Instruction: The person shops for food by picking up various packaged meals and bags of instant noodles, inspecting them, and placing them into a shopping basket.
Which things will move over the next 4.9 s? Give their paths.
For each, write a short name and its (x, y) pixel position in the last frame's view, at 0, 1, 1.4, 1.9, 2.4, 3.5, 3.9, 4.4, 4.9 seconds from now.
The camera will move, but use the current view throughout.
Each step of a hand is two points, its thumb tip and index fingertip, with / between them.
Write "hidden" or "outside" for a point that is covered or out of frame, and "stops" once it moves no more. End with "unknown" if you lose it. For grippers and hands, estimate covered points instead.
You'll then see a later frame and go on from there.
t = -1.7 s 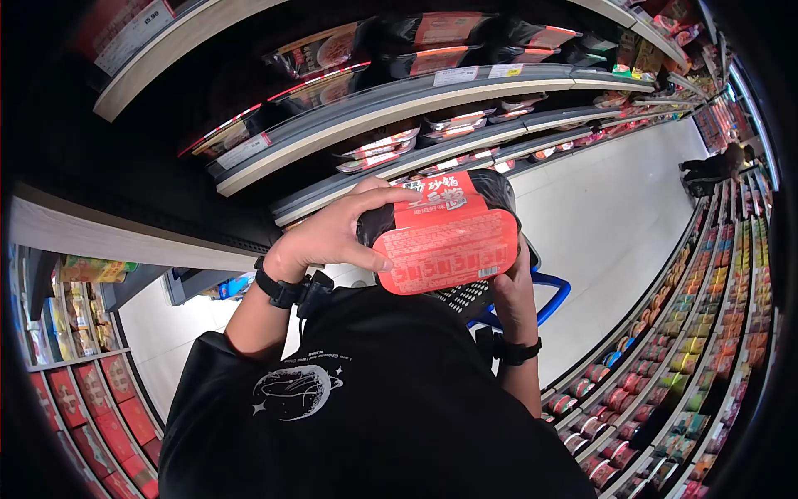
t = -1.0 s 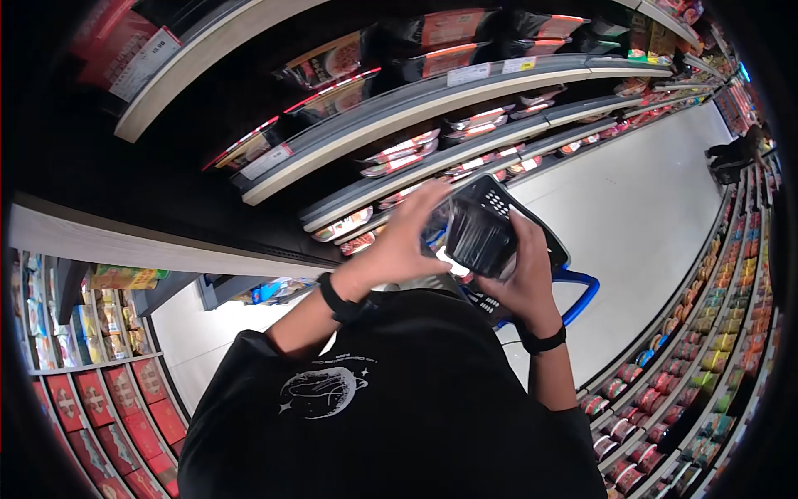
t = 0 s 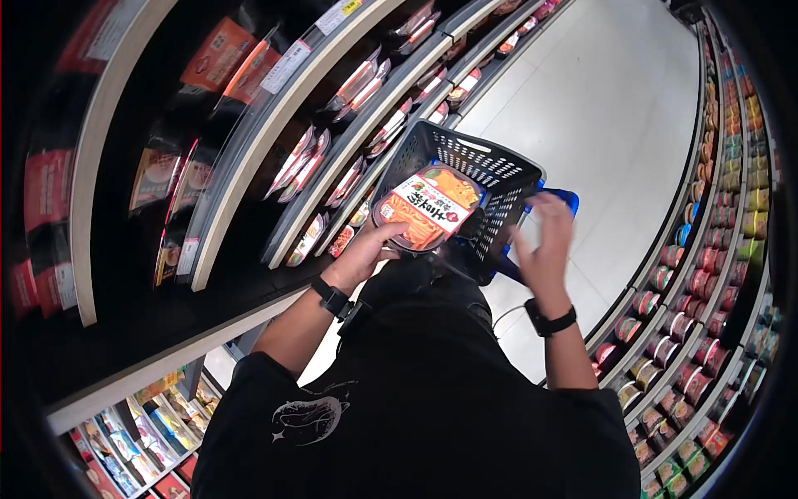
black meal box with orange-red sleeve: (428, 208) (435, 169) (450, 174) stops
black shopping basket with blue handle: (468, 200) (458, 177) (455, 181) (462, 197) (467, 210) (491, 217) (493, 220) stops
left hand: (403, 224)/(405, 211) (421, 174)/(410, 172) (412, 198)/(408, 195) (397, 274)/(392, 271) (416, 289)/(411, 281) (423, 312)/(417, 306) (415, 306)/(413, 306) (406, 312)/(407, 308) (395, 308)/(396, 311)
right hand: (517, 230)/(533, 200) (558, 209)/(565, 214) (559, 210)/(564, 213) (558, 211)/(562, 213) (561, 205)/(563, 210) (574, 238)/(579, 239) (578, 239)/(581, 240) stops

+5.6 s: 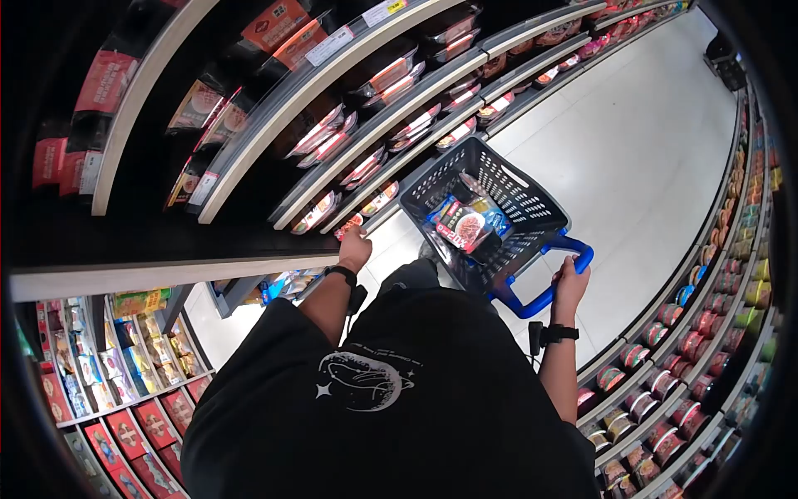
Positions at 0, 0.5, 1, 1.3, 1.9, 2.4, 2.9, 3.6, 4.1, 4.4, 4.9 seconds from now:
black shopping basket with blue handle: (484, 215) (469, 201) (470, 200) (473, 198) (476, 196) (474, 197) (472, 196) (475, 199) (477, 198) stops
left hand: (364, 240)/(364, 233) (359, 194)/(360, 192) (349, 196)/(353, 189) (346, 175)/(351, 176) (354, 175)/(363, 181) (352, 177)/(360, 184) (363, 183)/(366, 187) (350, 178)/(354, 180) (400, 147)/(402, 151) (397, 135)/(403, 141) (405, 128)/(412, 135)
right hand: (570, 256)/(572, 257) (568, 257)/(571, 266) (552, 271)/(556, 279) (553, 271)/(556, 279) (554, 270)/(556, 278) (554, 270)/(556, 277) (554, 266)/(554, 273) (555, 270)/(557, 278) stops

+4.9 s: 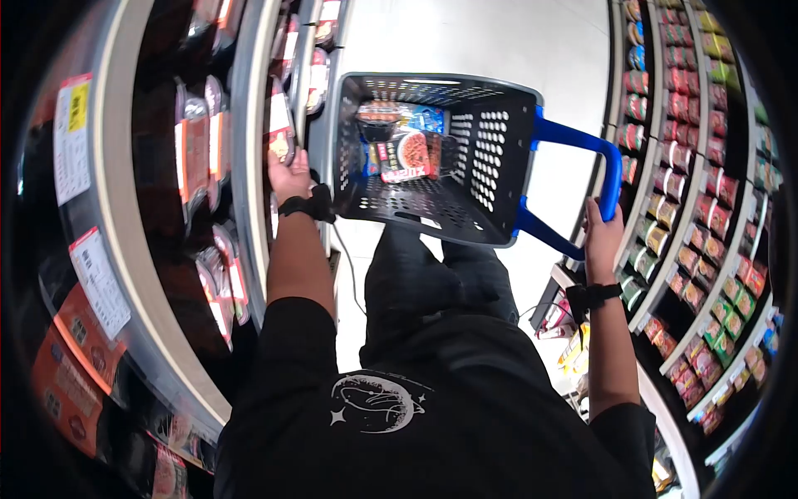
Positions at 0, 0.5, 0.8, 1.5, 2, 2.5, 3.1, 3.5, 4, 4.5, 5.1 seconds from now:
black shopping basket with blue handle: (438, 157) (436, 153) (440, 153) (454, 154) (496, 173) (553, 207) (601, 198) (624, 204) (591, 112) outside outside
meal box with red and white label: (281, 125) (278, 127) (294, 134) outside stops
left hand: (268, 151)/(282, 147) (267, 152)/(277, 147) (297, 169)/(300, 160) (396, 157)/(400, 160) (377, 215)/(372, 209) (598, 192)/(588, 175) (607, 264)/(589, 258) (604, 296)/(595, 282) (554, 211)/(551, 190) (510, 31)/(509, 19) outside
right hand: (591, 199)/(594, 202) (591, 199)/(594, 202) (591, 200)/(594, 204) (595, 200)/(597, 204) (603, 194)/(601, 197) (620, 199)/(615, 200) (611, 264)/(601, 274) (645, 237)/(639, 236) (617, 162)/(608, 163) (608, 181)/(603, 182) (622, 107)/(615, 109)

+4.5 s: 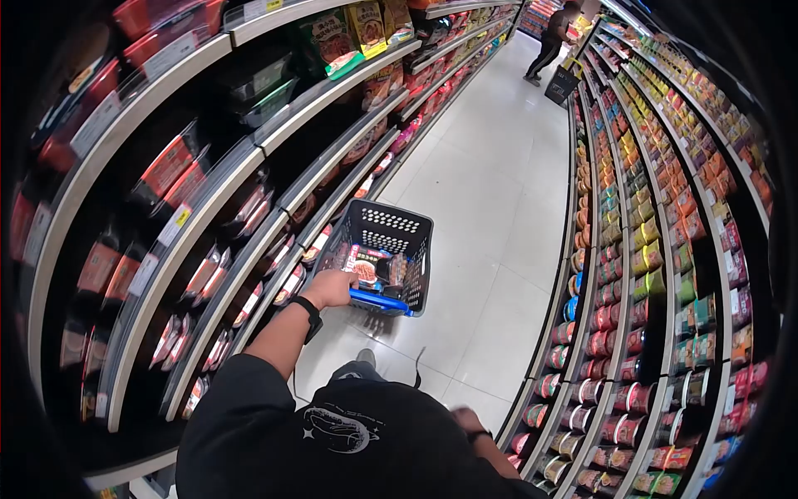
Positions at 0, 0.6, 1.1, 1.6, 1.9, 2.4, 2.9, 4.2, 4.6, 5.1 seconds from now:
black shopping basket with blue handle: (378, 257) (401, 217) (407, 214) (396, 202) (392, 197) (394, 193) (391, 193) (399, 203) (403, 207) (381, 195)
green and white rice meal box: (256, 77) (256, 77) (256, 77) (256, 77) (256, 77) (256, 77) (261, 77) (372, 141) (385, 155) (390, 156)
left hand: (348, 295)/(354, 289) (370, 241)/(371, 234) (375, 225)/(368, 228) (375, 218)/(349, 218) (376, 209)/(345, 211) (370, 206)/(338, 212) (371, 203)/(341, 203) (370, 207)/(347, 201) (369, 208)/(343, 200) (382, 193)/(354, 172)
right hand: (450, 411)/(451, 413) (485, 355)/(481, 358) (510, 298)/(510, 302) (474, 211)/(472, 214) (386, 122)/(391, 127) (292, 49)/(280, 49) (283, 55)/(289, 60) (397, 130)/(389, 128) (408, 142)/(400, 140) (413, 141)/(401, 137)

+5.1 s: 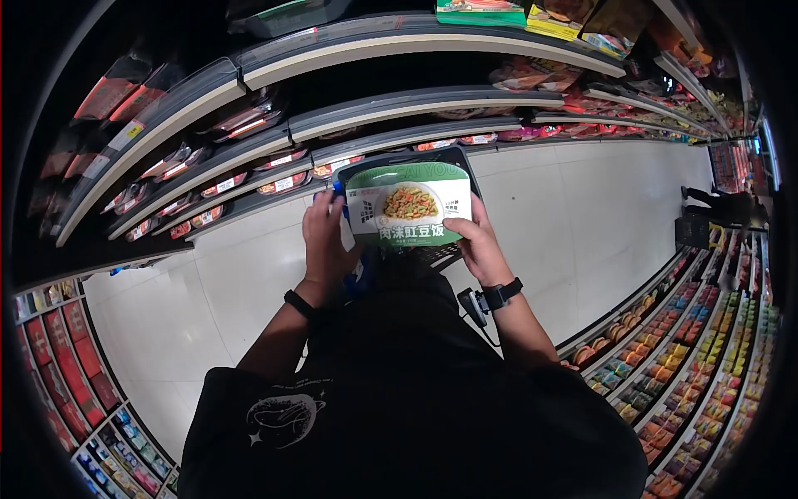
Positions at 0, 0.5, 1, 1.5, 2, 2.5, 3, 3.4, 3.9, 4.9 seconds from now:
black shopping basket with blue handle: (405, 218) (405, 218) (405, 218) (405, 218) (405, 218) (405, 218) (413, 212) (418, 201) (417, 204) (400, 209)
green and white rice meal box: (408, 205) (421, 215) (428, 225) (431, 233) (423, 229) (424, 230) (467, 247) (435, 228) (399, 204) (399, 204)
left hand: (359, 239)/(336, 194) (373, 228)/(383, 197) (337, 233)/(345, 186) (321, 226)/(343, 198) (322, 218)/(346, 201) (348, 209)/(363, 203) (339, 213)/(316, 188) (338, 212)/(320, 189) (339, 210)/(321, 187) (197, 187)/(191, 179)
right hand: (449, 221)/(455, 188) (460, 257)/(477, 187) (451, 257)/(468, 192) (469, 234)/(452, 216) (455, 233)/(457, 205) (451, 236)/(450, 215) (478, 241)/(493, 242) (452, 221)/(472, 217) (465, 212)/(466, 214) (445, 143)/(449, 138)

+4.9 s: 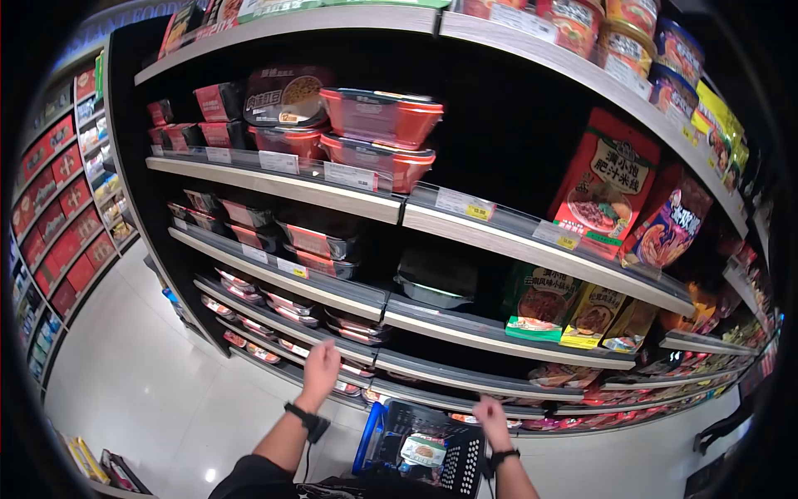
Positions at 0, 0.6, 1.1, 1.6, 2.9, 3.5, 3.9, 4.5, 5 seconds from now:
red rice meal box with purple sleeve: (380, 117) (380, 117) (382, 111) (366, 229) outside outside outside outside outside
left hand: (330, 351)/(328, 342) (262, 485)/(262, 486) (271, 479)/(272, 482) (272, 402)/(273, 395) outside outside outside outside outside
right hand: (477, 410)/(480, 408) (415, 140)/(450, 104) (413, 134)/(423, 116) (400, 287)/(412, 266) outside outside outside outside outside

